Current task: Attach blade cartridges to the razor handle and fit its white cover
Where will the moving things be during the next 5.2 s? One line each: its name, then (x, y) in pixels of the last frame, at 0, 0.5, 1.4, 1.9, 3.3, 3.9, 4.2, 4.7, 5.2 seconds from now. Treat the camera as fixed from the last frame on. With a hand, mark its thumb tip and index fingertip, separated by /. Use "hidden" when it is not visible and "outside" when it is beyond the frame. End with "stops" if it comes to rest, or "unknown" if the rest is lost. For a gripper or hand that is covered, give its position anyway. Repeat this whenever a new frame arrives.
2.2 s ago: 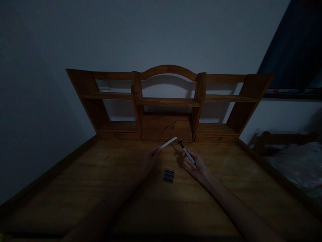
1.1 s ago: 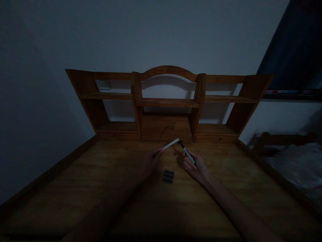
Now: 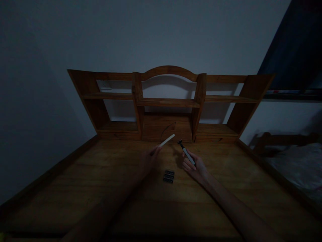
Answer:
slim white cleaning brush: (164, 143) (166, 146) (168, 147) (165, 145) (166, 145) (167, 147) (166, 146) (169, 149) (167, 148)
left hand: (160, 148)/(162, 146) (163, 150)/(164, 149) stops

